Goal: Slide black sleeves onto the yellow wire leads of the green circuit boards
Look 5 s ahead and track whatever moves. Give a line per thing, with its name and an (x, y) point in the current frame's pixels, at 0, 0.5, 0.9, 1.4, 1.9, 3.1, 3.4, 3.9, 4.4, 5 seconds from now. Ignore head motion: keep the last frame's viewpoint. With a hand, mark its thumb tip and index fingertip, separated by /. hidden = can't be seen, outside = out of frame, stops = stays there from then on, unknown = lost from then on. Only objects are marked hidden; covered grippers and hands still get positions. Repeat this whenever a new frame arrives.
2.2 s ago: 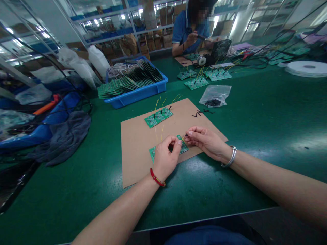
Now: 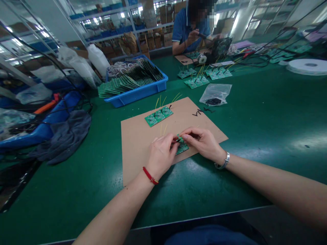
left hand: (177, 144)/(178, 142) (175, 141)/(175, 143) (154, 129)/(156, 127) (195, 137)/(195, 128) (190, 134)/(194, 132) (189, 132)/(190, 129) (189, 131)/(190, 134) (190, 131)/(191, 138) stops
right hand: (182, 136)/(180, 139) (187, 127)/(185, 128) (190, 135)/(188, 134) (197, 130)/(197, 134) (197, 110)/(200, 113) (195, 118)/(195, 118) (197, 118)/(193, 117) (199, 122)/(197, 123) (199, 122)/(197, 124) (198, 123)/(197, 127)

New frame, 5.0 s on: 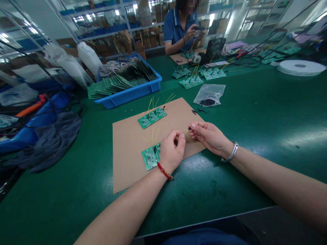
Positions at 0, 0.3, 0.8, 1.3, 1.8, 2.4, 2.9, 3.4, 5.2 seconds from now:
green circuit board with yellow leads: (158, 155) (158, 155) (158, 155) (163, 153) (163, 152) (163, 152) (162, 152) (157, 119) (156, 121)
short black sleeve: hidden hidden hidden (163, 147) (163, 145) (164, 145) (164, 145) (157, 112) hidden
short black sleeve: (190, 128) (185, 134) (181, 139) (178, 142) (178, 141) (178, 141) (178, 142) (169, 111) (169, 112)
left hand: (183, 135)/(184, 141) (187, 137)/(184, 132) (163, 141)/(164, 136) (158, 166)/(148, 136) (157, 141)/(157, 131) (154, 136)/(156, 136) (146, 151)/(143, 138) (153, 130)/(149, 118) (116, 43)/(113, 48)
right hand: (190, 125)/(190, 129) (185, 134)/(185, 135) (188, 129)/(186, 133) (196, 118)/(192, 116) (192, 121)/(188, 120) (190, 122)/(186, 122) (190, 122)/(187, 122) (189, 123)/(186, 123) (186, 125)/(181, 126)

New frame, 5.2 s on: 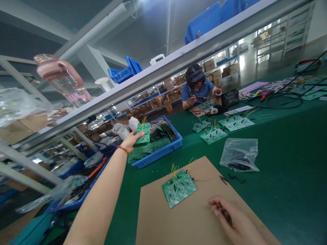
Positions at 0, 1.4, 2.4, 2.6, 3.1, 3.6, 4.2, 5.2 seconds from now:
small stack of green circuit boards with yellow leads: (143, 133) outside outside stops
short black sleeve: hidden hidden hidden hidden (214, 190) (195, 235) (195, 237) (196, 239)
left hand: (147, 132)/(145, 132) outside/(187, 225) (190, 239)/outside (187, 235)/(191, 244) (179, 238)/(182, 238) outside outside outside
right hand: (214, 208)/(209, 206) (222, 178)/(225, 179) (220, 176)/(219, 171) (222, 175)/(221, 174) (213, 193)/(215, 189) (193, 236)/(198, 235) (192, 238)/(197, 238) (192, 236)/(198, 243)

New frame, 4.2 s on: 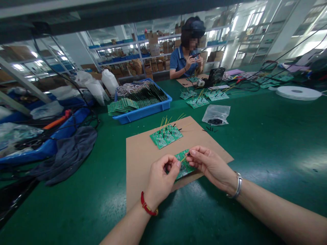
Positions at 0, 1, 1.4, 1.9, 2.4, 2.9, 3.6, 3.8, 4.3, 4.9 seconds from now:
short black sleeve: (188, 154) (189, 154) (189, 154) (186, 157) (182, 160) (172, 160) (168, 164) (170, 164) (178, 164) hidden
left hand: (179, 162)/(178, 169) (180, 164)/(179, 169) (180, 163)/(180, 168) (178, 161)/(178, 165) (181, 164)/(184, 164) (177, 165)/(180, 157) (174, 163)/(179, 164) (173, 163)/(178, 157) (158, 161)/(162, 158) (191, 160)/(195, 155)
right hand: (189, 151)/(191, 154) (190, 150)/(191, 156) (191, 151)/(192, 156) (187, 155)/(189, 157) (183, 161)/(181, 159) (182, 158)/(176, 157) (180, 151)/(177, 155) (177, 149)/(175, 154) (200, 156)/(195, 152) (198, 154)/(195, 155)

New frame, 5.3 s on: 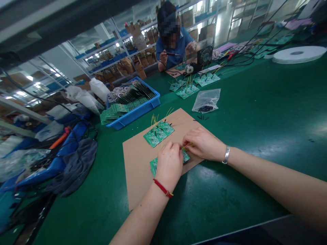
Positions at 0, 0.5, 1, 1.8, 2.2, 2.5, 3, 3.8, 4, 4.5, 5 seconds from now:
right hand: (187, 146)/(186, 147) (186, 140)/(185, 139) (196, 118)/(198, 117) (200, 117)/(198, 115) (199, 117)/(200, 118) (200, 116)/(201, 115) (198, 116)/(199, 118) (198, 118)/(198, 120) (199, 118)/(198, 119) (200, 121)/(197, 120) (207, 118)/(203, 117)

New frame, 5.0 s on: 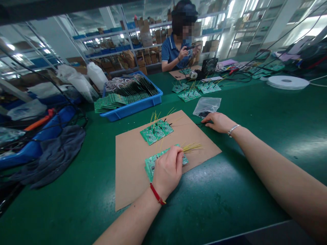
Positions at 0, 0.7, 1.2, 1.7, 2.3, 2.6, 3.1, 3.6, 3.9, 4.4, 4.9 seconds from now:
short black sleeve: hidden hidden hidden (202, 122) (187, 143) (187, 143) (185, 146) (183, 148) (181, 146) (181, 148) hidden
left hand: (181, 154)/(183, 155) (182, 154)/(183, 155) (181, 154)/(183, 155) (180, 150)/(182, 151) (181, 150)/(181, 155) (181, 150)/(181, 156) (182, 150)/(182, 156) (183, 151)/(184, 152) (181, 150)/(182, 153) (183, 152)/(182, 154) (173, 152)/(173, 154)
right hand: (206, 124)/(202, 122) (210, 120)/(209, 122) (214, 125)/(212, 126) (201, 127)/(203, 126) (189, 140)/(190, 140) (189, 141)/(189, 141) (187, 145)/(187, 144) (185, 146)/(182, 150) (184, 144)/(181, 147) (183, 145)/(181, 149) (189, 135)/(186, 138)

